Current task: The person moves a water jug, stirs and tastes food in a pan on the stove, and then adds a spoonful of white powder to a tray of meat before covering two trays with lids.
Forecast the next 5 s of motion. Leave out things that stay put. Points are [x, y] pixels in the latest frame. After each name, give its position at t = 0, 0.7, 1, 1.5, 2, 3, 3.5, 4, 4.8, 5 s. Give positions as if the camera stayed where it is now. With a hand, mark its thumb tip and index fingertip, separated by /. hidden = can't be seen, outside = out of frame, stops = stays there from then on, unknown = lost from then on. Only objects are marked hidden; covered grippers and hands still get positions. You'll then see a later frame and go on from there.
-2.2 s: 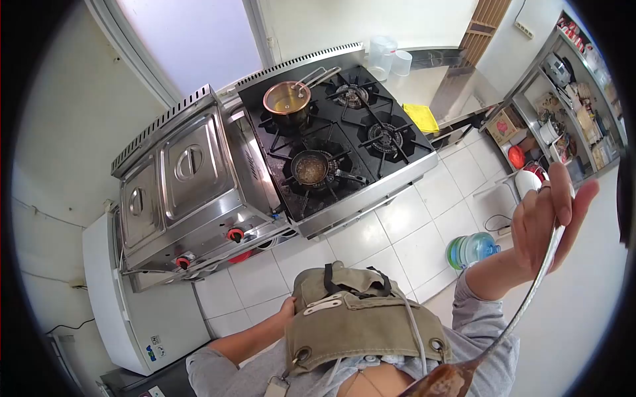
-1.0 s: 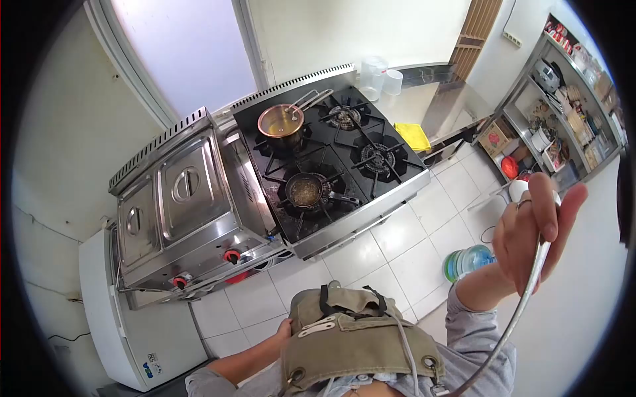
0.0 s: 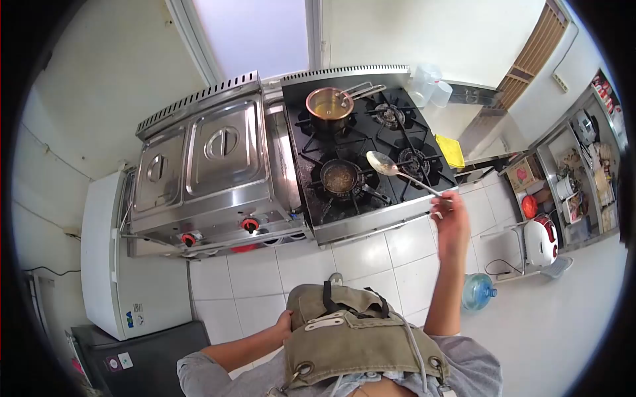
metal spoon: [399, 173] [351, 186] [348, 186] [346, 189] [346, 189] [346, 189] [346, 189] [346, 189] hidden hidden
left hand: [293, 307]/[301, 311] [292, 314]/[299, 318] [291, 314]/[298, 318] [292, 311]/[300, 315] [292, 307]/[301, 312] [299, 302]/[307, 309] [322, 307]/[318, 315] [342, 369]/[345, 366] unknown
right hand: [457, 198]/[445, 195] [360, 208]/[357, 200] [353, 210]/[352, 201] [365, 214]/[366, 209] [389, 300]/[398, 295] [392, 312]/[394, 312] [380, 338]/[380, 338] [267, 373]/[269, 374] outside outside

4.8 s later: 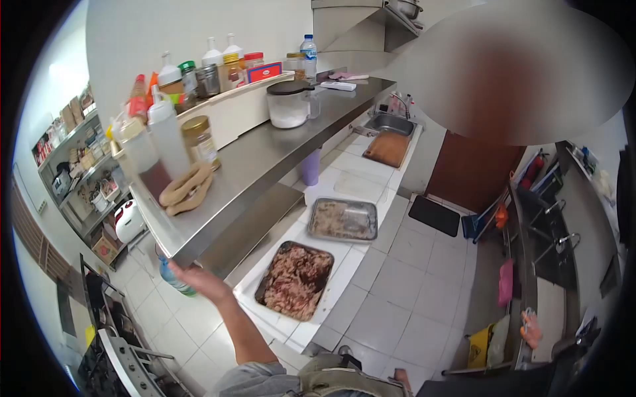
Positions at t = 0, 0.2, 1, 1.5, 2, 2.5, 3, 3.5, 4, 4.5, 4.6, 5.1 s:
clear powder container with black flip lid: [290, 105] [290, 105] [307, 99] [321, 147] [352, 243] [361, 261] [355, 257] [355, 248] [351, 258] [360, 279] [364, 280] [349, 282]
small translucent plastic scoop: hidden hidden hidden hidden [381, 218] [385, 240] [371, 237] [369, 235] [366, 234] [365, 243] [364, 254] hidden
left hand: [170, 263]/[168, 238] [175, 271]/[169, 249] [323, 85]/[293, 91] [325, 134]/[306, 137] [360, 254]/[346, 263] [362, 274]/[350, 287] [352, 268]/[342, 279] [351, 255]/[341, 263] [345, 269]/[334, 279] [353, 293]/[340, 307] [357, 293]/[343, 307] [346, 296]/[337, 308]
right hand: [393, 368]/[394, 366] [444, 287]/[443, 287] [438, 165]/[437, 162] [403, 148]/[397, 144] [382, 200]/[381, 201] [390, 229]/[389, 223] [374, 225]/[378, 221] [374, 224]/[368, 217] [375, 223]/[371, 221] [368, 231]/[366, 226] [365, 243]/[365, 237] [373, 256]/[372, 252]

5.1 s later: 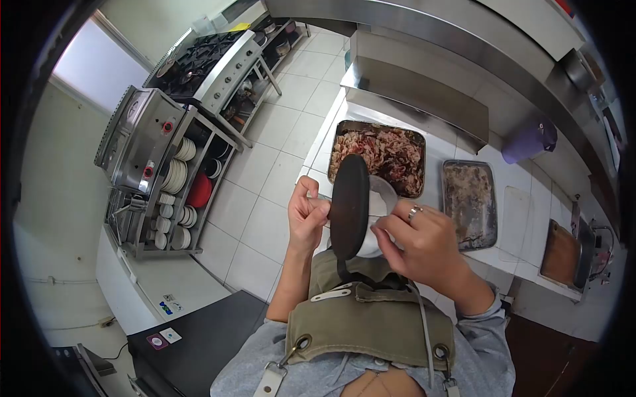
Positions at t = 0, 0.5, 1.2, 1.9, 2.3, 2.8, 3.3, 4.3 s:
clear powder container with black flip lid: [363, 211] [352, 196] [320, 168] [309, 140] [263, 141] [267, 148] [272, 158] [310, 192]
small translucent plastic scoop: hidden hidden [344, 145] [344, 114] [370, 115] [412, 151] [395, 128] [310, 173]
left hand: [328, 203]/[312, 195] [319, 190]/[304, 186] [279, 162]/[268, 161] [267, 134]/[264, 134] [233, 138]/[226, 142] [235, 145]/[229, 148] [241, 153]/[235, 155] [278, 181]/[267, 175]
right hand: [385, 232]/[393, 230] [376, 192]/[382, 198] [369, 123]/[376, 139] [368, 101]/[368, 112] [391, 107]/[396, 119] [431, 147]/[434, 154] [409, 133]/[412, 134] [324, 183]/[323, 180]

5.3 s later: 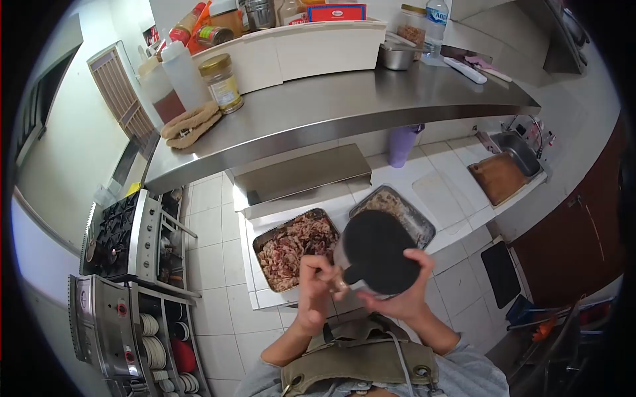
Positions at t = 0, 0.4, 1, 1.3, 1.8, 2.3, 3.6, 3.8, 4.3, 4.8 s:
clear powder container with black flip lid: [378, 253] [468, 46] [410, 23] [410, 21] [404, 28] stops
clear plastic tray lid: [438, 200] [438, 200] [438, 200] [438, 200] [438, 200] [438, 200] [448, 192] [431, 191] [317, 240] [288, 213]
left hand: [316, 317]/[324, 268] [286, 281]/[244, 251] [228, 391]/[211, 387] [226, 385]/[206, 381] [220, 371]/[198, 370] [225, 342]/[207, 338] [269, 285]/[270, 291] [273, 285]/[276, 290] [245, 279]/[252, 283] [219, 237]/[238, 230]
right hand: [359, 298]/[402, 251] [465, 59]/[493, 36] [408, 14]/[429, 8] [414, 15]/[422, 8] [407, 23]/[422, 9] [478, 71]/[495, 58] [476, 224]/[471, 223] [470, 220]/[465, 219] [365, 227]/[362, 232] [328, 211]/[329, 209]

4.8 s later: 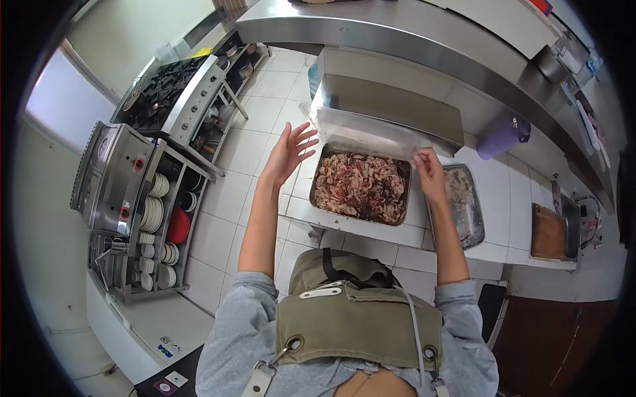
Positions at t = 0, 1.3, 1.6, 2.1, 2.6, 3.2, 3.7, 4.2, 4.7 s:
metal tray full of red meat: [361, 185] [361, 185] [361, 186] [362, 183] [360, 181] [363, 179] [361, 168] [361, 168] hidden
clear plastic tray lid: [368, 136] [359, 185] [362, 185] [362, 182] [361, 180] [364, 178] [361, 167] [361, 167] hidden
lidded metal tray with brown meat scraps: [462, 206] [462, 206] [462, 206] [462, 206] [462, 206] [462, 206] [449, 218] [429, 209] [367, 168]
left hand: [289, 123]/[311, 126] [314, 198]/[312, 176] [314, 198]/[311, 180] [312, 190]/[305, 180] [318, 194]/[311, 178] [319, 189]/[313, 176] [314, 156]/[303, 146] [318, 138]/[318, 133] [324, 152]/[307, 142]
right hand: [417, 158]/[418, 156] [405, 193]/[401, 190] [407, 196]/[411, 188] [407, 196]/[412, 191] [358, 197]/[376, 181] [393, 204]/[416, 191] [444, 259]/[445, 259] [432, 264]/[434, 254] [391, 208]/[399, 203]

